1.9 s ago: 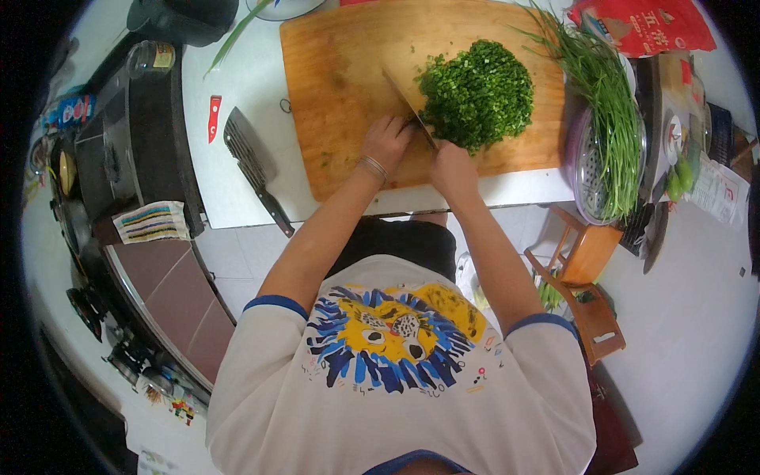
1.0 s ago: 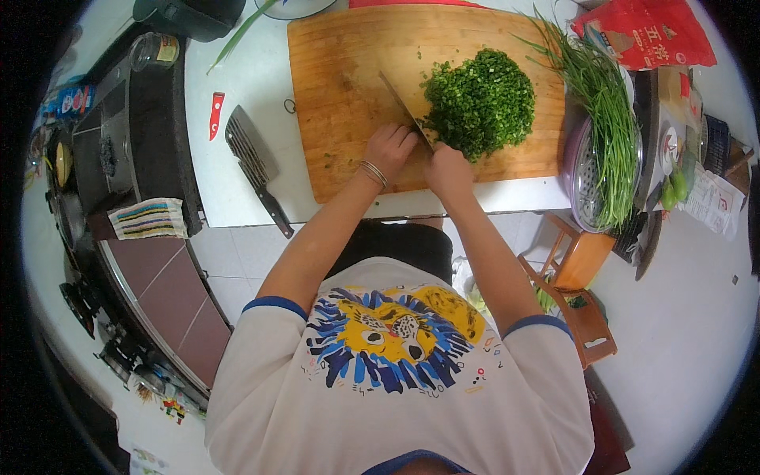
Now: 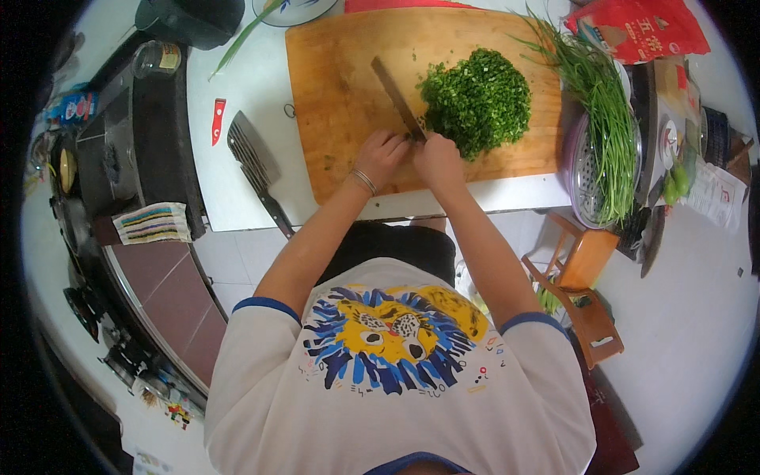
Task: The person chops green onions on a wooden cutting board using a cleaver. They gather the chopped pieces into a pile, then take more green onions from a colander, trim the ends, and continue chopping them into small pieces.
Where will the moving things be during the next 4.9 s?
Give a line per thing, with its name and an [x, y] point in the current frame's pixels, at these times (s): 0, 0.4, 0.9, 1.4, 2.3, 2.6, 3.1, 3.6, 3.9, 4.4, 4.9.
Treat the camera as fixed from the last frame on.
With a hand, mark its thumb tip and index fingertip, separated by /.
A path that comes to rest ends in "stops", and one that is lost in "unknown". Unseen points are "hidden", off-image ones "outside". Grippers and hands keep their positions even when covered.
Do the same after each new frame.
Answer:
cleaver with yellow wooden handle: [404, 107] [403, 126] [426, 96] [416, 124] [398, 116] [400, 116] [425, 94] [519, 123] [544, 121] [535, 121] [547, 120]
left hand: [399, 152]/[405, 143] [396, 152]/[401, 143] [397, 155]/[402, 146] [406, 148]/[413, 139] [399, 156]/[405, 147] [392, 168]/[397, 156] [406, 159]/[413, 143] [410, 136]/[412, 122] [430, 138]/[428, 124] [450, 157]/[451, 143] [573, 167]/[605, 154]
right hand: [424, 150]/[427, 150] [431, 164]/[433, 164] [440, 133]/[444, 137] [435, 162]/[438, 163] [423, 160]/[427, 159] [422, 161]/[428, 160] [432, 128]/[438, 130] [510, 161]/[525, 158] [528, 154]/[542, 154] [523, 152]/[529, 148] [574, 202]/[580, 198]

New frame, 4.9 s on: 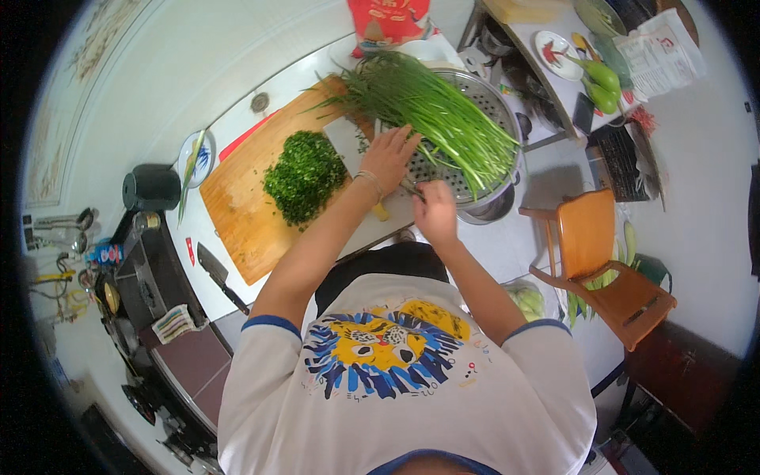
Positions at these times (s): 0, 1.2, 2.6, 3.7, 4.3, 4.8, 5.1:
left hand: [403, 169]/[417, 135] [419, 143]/[426, 139] [452, 172]/[471, 160] [454, 179]/[462, 175] [449, 182]/[455, 179] [443, 183]/[445, 181] [442, 183]/[444, 181]
right hand: [416, 199]/[420, 191] [482, 188]/[501, 180] [486, 190]/[495, 184] [482, 175]/[485, 172] [468, 180]/[484, 168] [466, 179]/[462, 145] [460, 176]/[459, 139]

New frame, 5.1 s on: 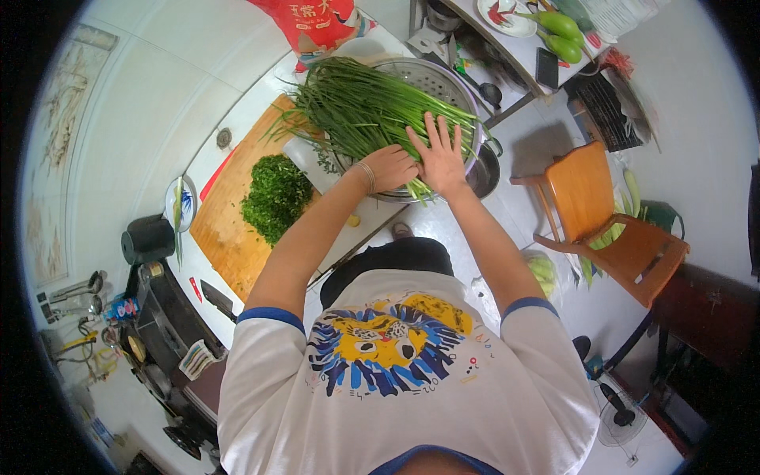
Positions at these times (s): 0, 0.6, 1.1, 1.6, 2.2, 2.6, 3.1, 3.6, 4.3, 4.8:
bunch of long green onions: [370, 141] [365, 145] [366, 145] [356, 142] [317, 108] [204, 128] [126, 255] [121, 289] [99, 312] [98, 318]
left hand: [405, 176]/[406, 174] [403, 178]/[410, 172] [406, 172]/[408, 167] [395, 166]/[401, 159] [310, 113]/[305, 96] [175, 129]/[155, 119] [126, 254]/[108, 252] [125, 288]/[104, 289] [79, 307]/[77, 303] [75, 319]/[75, 316]
right hand: [422, 164]/[410, 128] [376, 131]/[378, 127] [426, 162]/[426, 159] [401, 149]/[393, 116] [399, 146]/[394, 114] [401, 143]/[396, 110] [409, 138]/[402, 105] [267, 198]/[250, 171] [247, 129]/[243, 125] [281, 114]/[275, 109]

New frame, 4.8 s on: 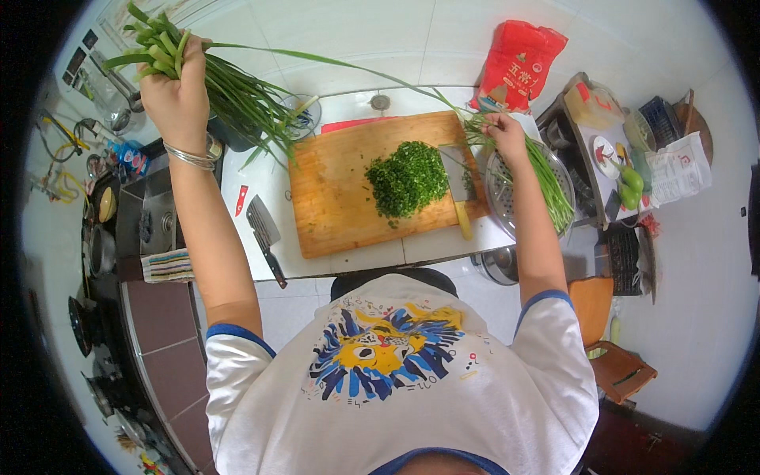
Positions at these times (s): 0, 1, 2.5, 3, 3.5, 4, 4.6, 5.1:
bunch of long green onions: [220, 83] [242, 97] [172, 173] [212, 158] [301, 150] [303, 147] [341, 125] [308, 174]
single green onion stalk: [351, 67] [340, 101] [299, 97] [407, 151] [334, 171] hidden hidden hidden
left hand: [193, 42]/[193, 43] [216, 52]/[214, 50] [139, 129]/[141, 129] [216, 116]/[198, 107] [320, 133]/[312, 105] [319, 126]/[307, 107] [345, 136]/[289, 51] [320, 202]/[316, 174]
right hand: [488, 126]/[484, 119] [548, 170]/[544, 176] [447, 113]/[432, 99] [404, 110]/[391, 118] [339, 127]/[337, 132] [328, 151]/[342, 125] [311, 133]/[314, 122] [296, 164]/[296, 166]

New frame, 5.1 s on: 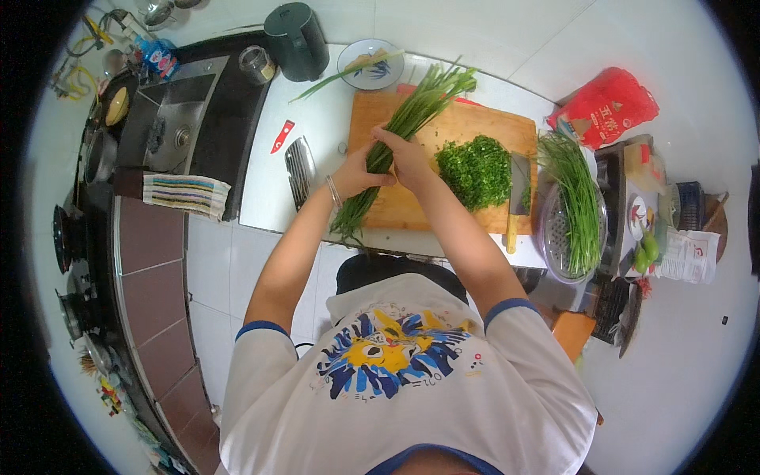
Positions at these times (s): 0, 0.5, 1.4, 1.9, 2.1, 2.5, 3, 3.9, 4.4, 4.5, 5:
cleaver with yellow wooden handle: [519, 196] [519, 196] [521, 203] [411, 172] [398, 174] [393, 176] [385, 175] [455, 173] [465, 177] [466, 177] [471, 184]
bunch of long green onions: [389, 142] [380, 163] [393, 171] [392, 173] [384, 178] [379, 177] [351, 211] [380, 194] [400, 180] stops
left hand: [393, 179]/[393, 143] [376, 178]/[369, 170] [377, 179]/[366, 167] [376, 186]/[369, 181] [374, 189]/[370, 182] [381, 192]/[376, 187] [389, 200]/[383, 198] [405, 205]/[408, 193] [414, 177]/[405, 160] [407, 159]/[403, 144] [388, 152]/[424, 161]
right hand: [381, 128]/[378, 129] [481, 193]/[496, 188] [513, 227]/[514, 223] [434, 201]/[432, 197] [422, 199]/[422, 195] [419, 199]/[422, 197] [412, 197]/[411, 192] [455, 205]/[455, 206] [463, 211]/[461, 213] [464, 211]/[462, 213] [464, 217]/[462, 221]

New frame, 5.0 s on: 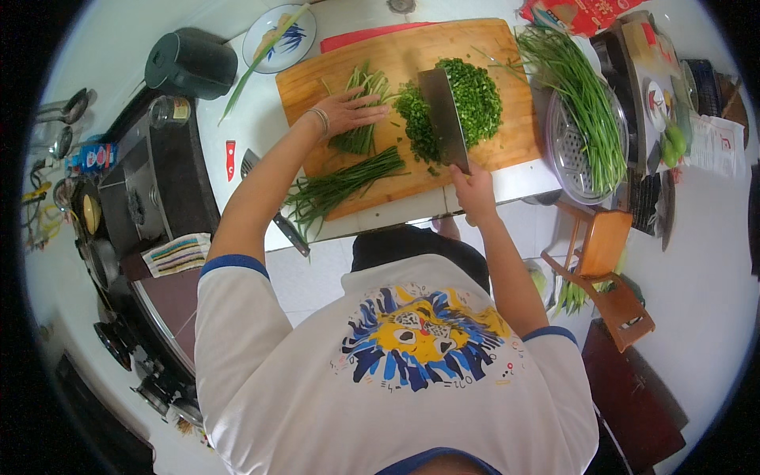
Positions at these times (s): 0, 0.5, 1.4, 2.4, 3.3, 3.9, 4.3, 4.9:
cleaver with yellow wooden handle: [446, 126] [438, 125] [432, 144] [422, 124] [420, 146] [424, 127] [421, 143] [416, 148]
bunch of long green onions: [347, 182] [347, 182] [347, 177] [347, 174] [345, 172] [340, 169] [343, 172] [337, 167]
cut bundle of green onion stem ends: [361, 113] [332, 102] [328, 90] stops
left hand: [342, 120]/[385, 114] [332, 114]/[334, 90] [387, 162]/[387, 137] [401, 162]/[393, 137] [402, 159]/[399, 136] [406, 155]/[403, 131] [403, 154]/[399, 129] [398, 159]/[398, 150]
right hand: [451, 169]/[452, 171] [445, 169]/[444, 169] [442, 182]/[443, 181] [431, 159]/[434, 161] [436, 182]/[438, 180] [435, 161]/[438, 166] [433, 178]/[438, 182] [431, 182]/[437, 180]

